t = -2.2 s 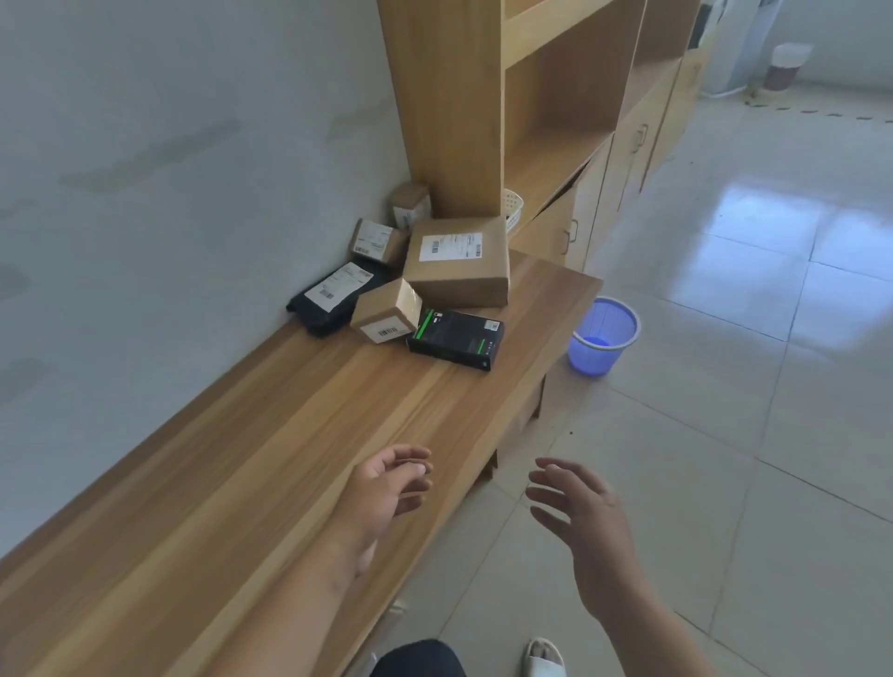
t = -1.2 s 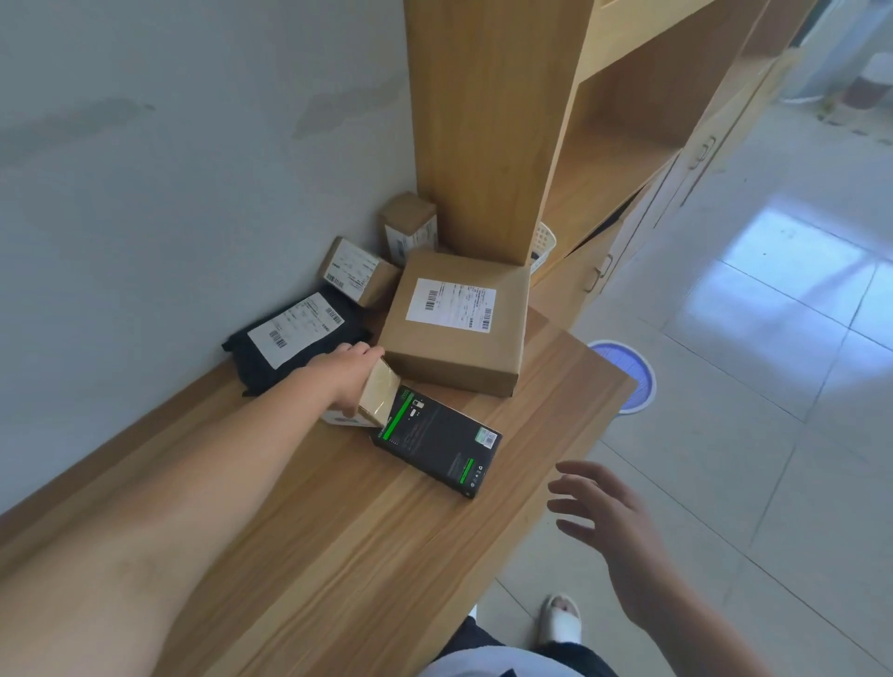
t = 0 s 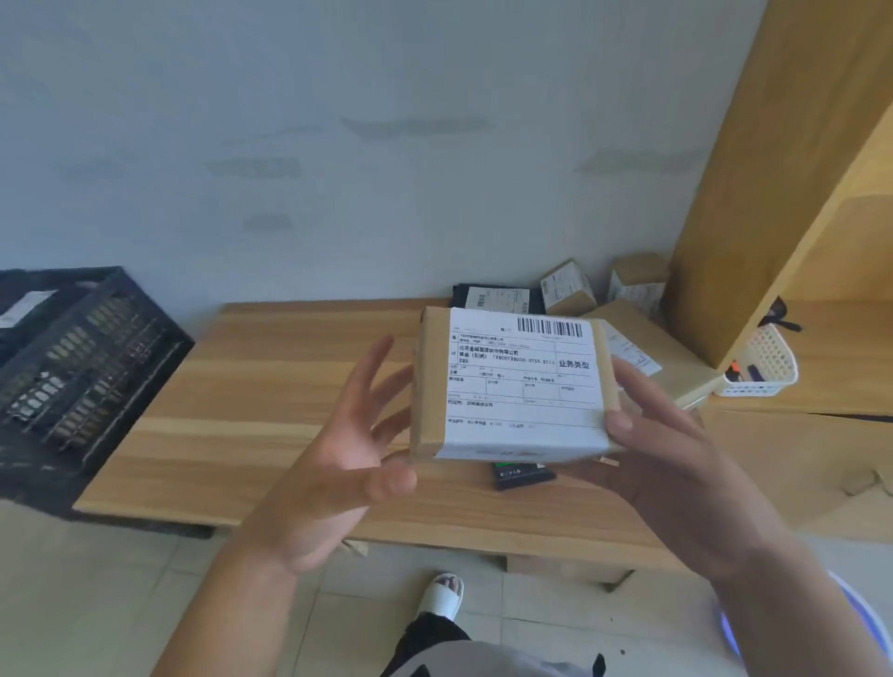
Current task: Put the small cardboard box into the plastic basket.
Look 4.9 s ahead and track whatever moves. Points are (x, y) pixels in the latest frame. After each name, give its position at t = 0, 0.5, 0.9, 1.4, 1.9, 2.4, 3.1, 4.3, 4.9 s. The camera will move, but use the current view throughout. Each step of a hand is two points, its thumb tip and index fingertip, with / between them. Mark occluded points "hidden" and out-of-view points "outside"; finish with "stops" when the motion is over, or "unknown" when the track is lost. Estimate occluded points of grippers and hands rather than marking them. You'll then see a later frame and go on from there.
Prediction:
small cardboard box with white label: (513, 385) (527, 435) (553, 437) (520, 489) (321, 548) outside outside outside outside
left hand: (433, 488)/(406, 339) (454, 494)/(428, 378) (480, 496)/(452, 376) (462, 544)/(437, 425) (218, 628)/(210, 493) outside outside outside outside
right hand: (606, 430)/(561, 354) (622, 496)/(582, 372) (660, 497)/(620, 371) (616, 547)/(586, 424) (378, 592)/(369, 488) outside outside outside outside

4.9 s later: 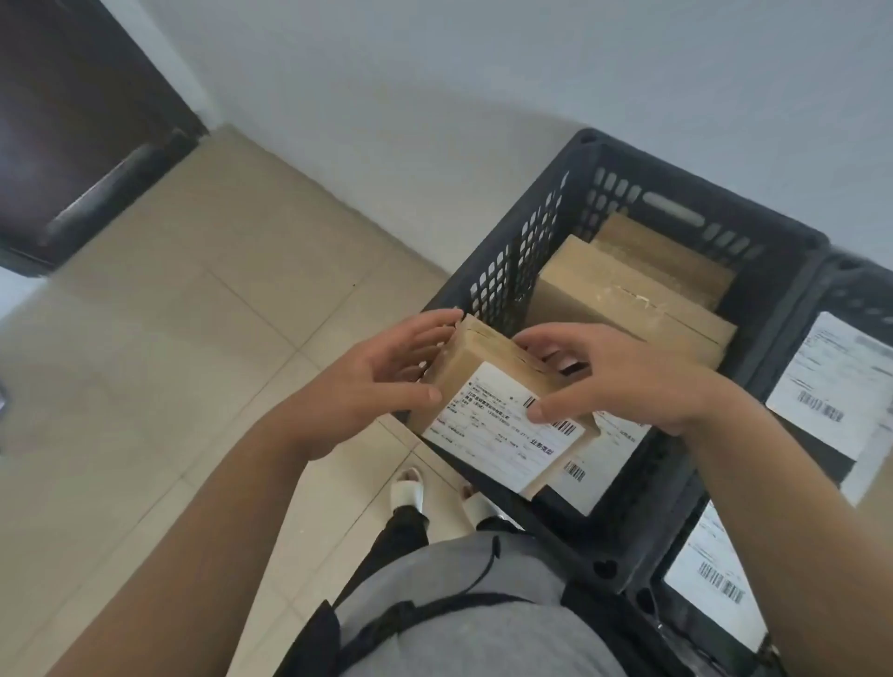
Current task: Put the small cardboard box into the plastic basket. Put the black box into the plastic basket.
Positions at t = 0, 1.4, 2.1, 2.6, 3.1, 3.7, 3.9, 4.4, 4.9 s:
small cardboard box with white label: (502, 409) (521, 371) (532, 372) (526, 382) (526, 382) hidden hidden hidden hidden
left hand: (441, 401)/(464, 321) (458, 303)/(458, 295) (458, 300)/(453, 296) (460, 314)/(462, 265) (578, 593)/(611, 614) outside outside unknown
right hand: (527, 413)/(509, 349) (502, 370)/(556, 348) (498, 378)/(537, 348) (498, 404)/(498, 393) outside/(621, 672) outside outside unknown

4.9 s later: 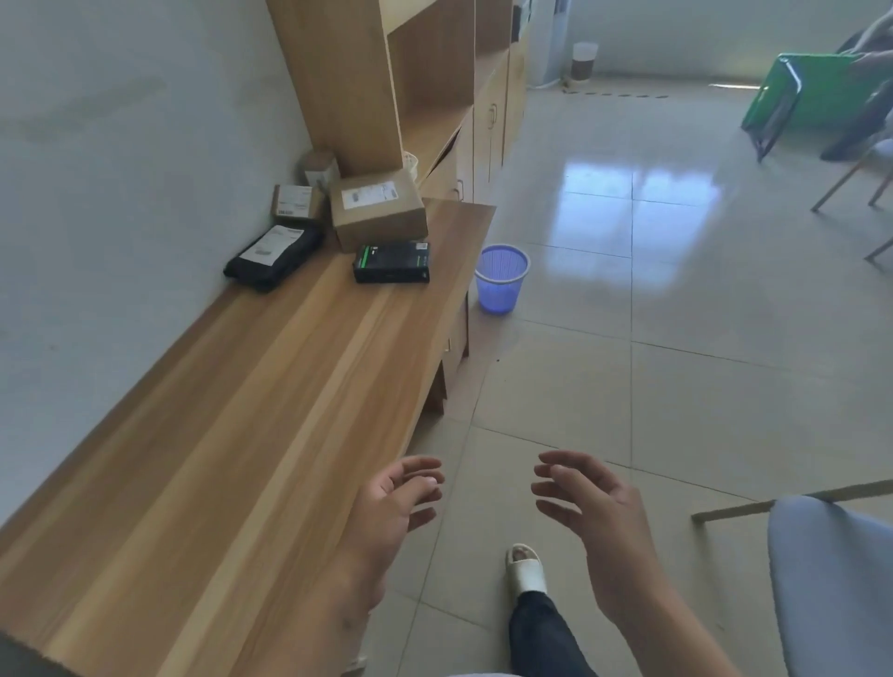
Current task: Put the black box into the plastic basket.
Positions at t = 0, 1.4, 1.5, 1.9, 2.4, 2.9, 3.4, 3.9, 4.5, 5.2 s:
flat black box with green markings: (392, 261) (389, 259) (389, 259) (408, 266) (478, 196) (501, 138) (508, 110) (511, 111) (504, 117) (526, 217)
right hand: (554, 474)/(539, 466) (505, 186)/(499, 188) (497, 183)/(491, 185) (485, 175)/(478, 176) (496, 166)/(482, 180) (516, 111)/(496, 114) (536, 85)/(510, 80) (542, 92)/(512, 85) (538, 93)/(509, 90) (562, 175)/(531, 179)

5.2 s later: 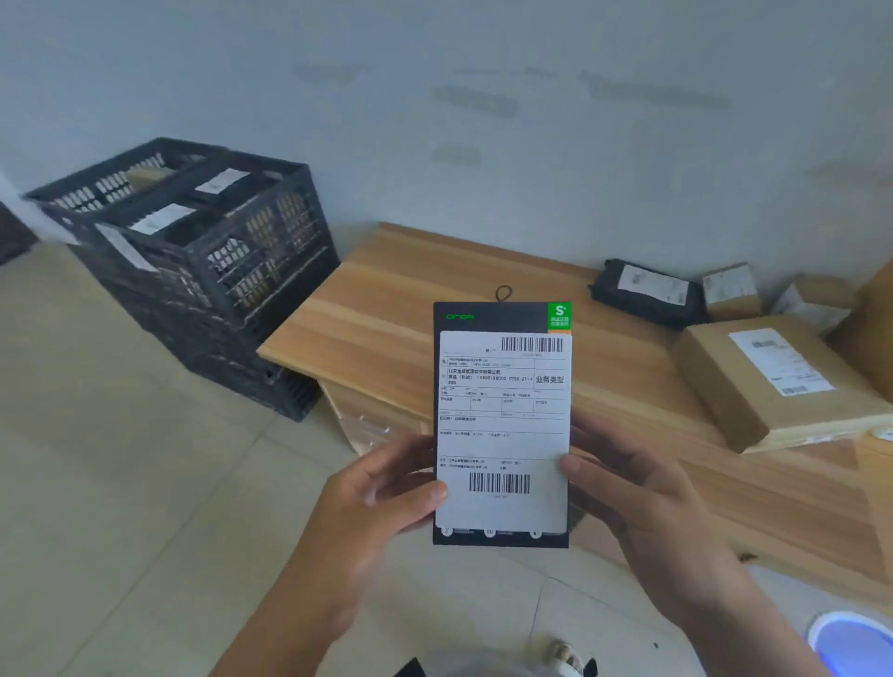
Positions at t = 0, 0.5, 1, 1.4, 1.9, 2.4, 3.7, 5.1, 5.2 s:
flat black box with green markings: (502, 423) (203, 456) (128, 342) (34, 312) outside outside (123, 130) (199, 172) (188, 163)
left hand: (439, 496)/(451, 447) (106, 559)/(128, 510) (54, 387)/(73, 372) outside outside outside (94, 119)/(103, 125) (176, 156)/(181, 158) (162, 142)/(170, 143)
right hand: (566, 469)/(544, 415) (225, 480)/(216, 433) (147, 334)/(147, 319) (58, 300)/(51, 289) outside outside (155, 174)/(182, 169) (156, 173)/(185, 178) (158, 176)/(183, 178)

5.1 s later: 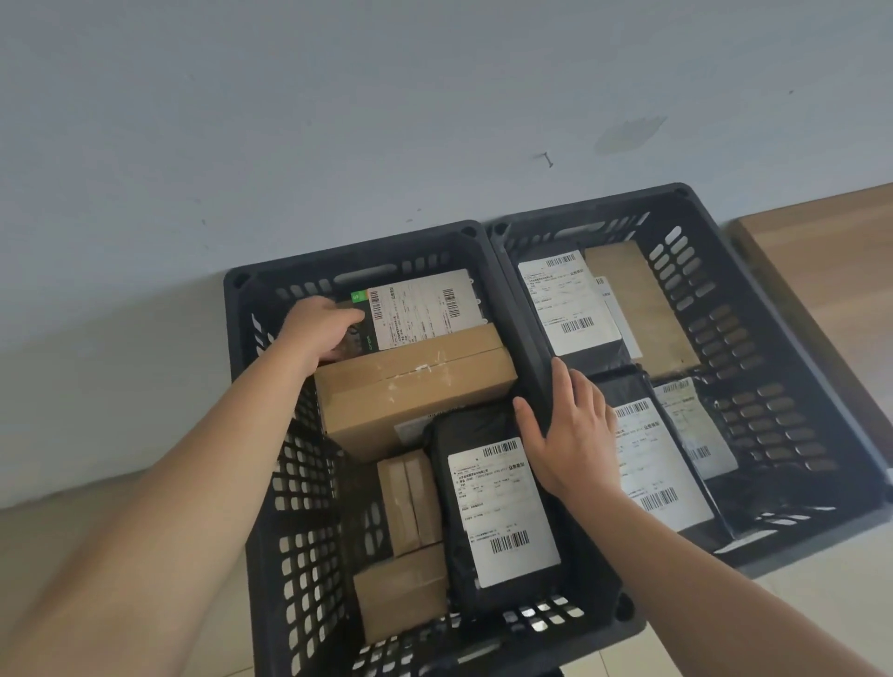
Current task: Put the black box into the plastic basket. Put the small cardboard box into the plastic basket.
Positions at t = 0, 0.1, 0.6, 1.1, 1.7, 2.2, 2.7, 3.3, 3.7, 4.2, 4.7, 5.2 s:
flat black box with green markings: (412, 313) (413, 312) (436, 315) stops
left hand: (362, 312)/(352, 308) (343, 304)/(325, 290) (566, 540)/(579, 523) outside outside outside outside outside outside outside outside outside
right hand: (520, 398)/(554, 360) (518, 400)/(547, 361) (670, 477)/(658, 437) outside outside outside outside outside outside outside outside outside

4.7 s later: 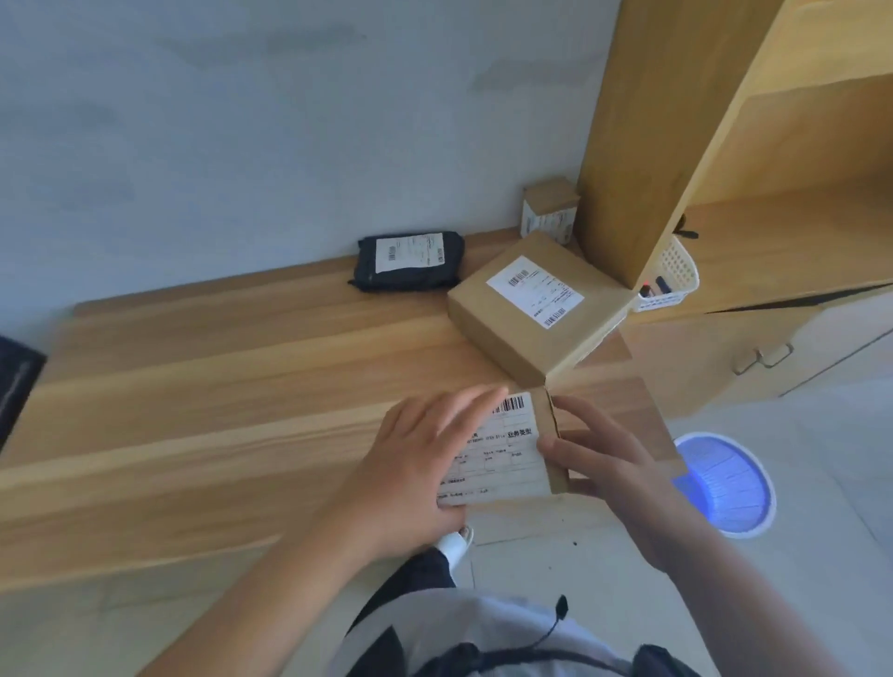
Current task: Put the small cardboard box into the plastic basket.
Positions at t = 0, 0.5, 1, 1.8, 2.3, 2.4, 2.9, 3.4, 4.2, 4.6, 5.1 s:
small cardboard box with white label: (500, 447) (512, 639) outside hidden outside outside outside outside outside outside outside
left hand: (474, 503)/(502, 387) outside/(413, 612) outside unknown
right hand: (543, 443)/(537, 397) outside/(557, 541) outside unknown

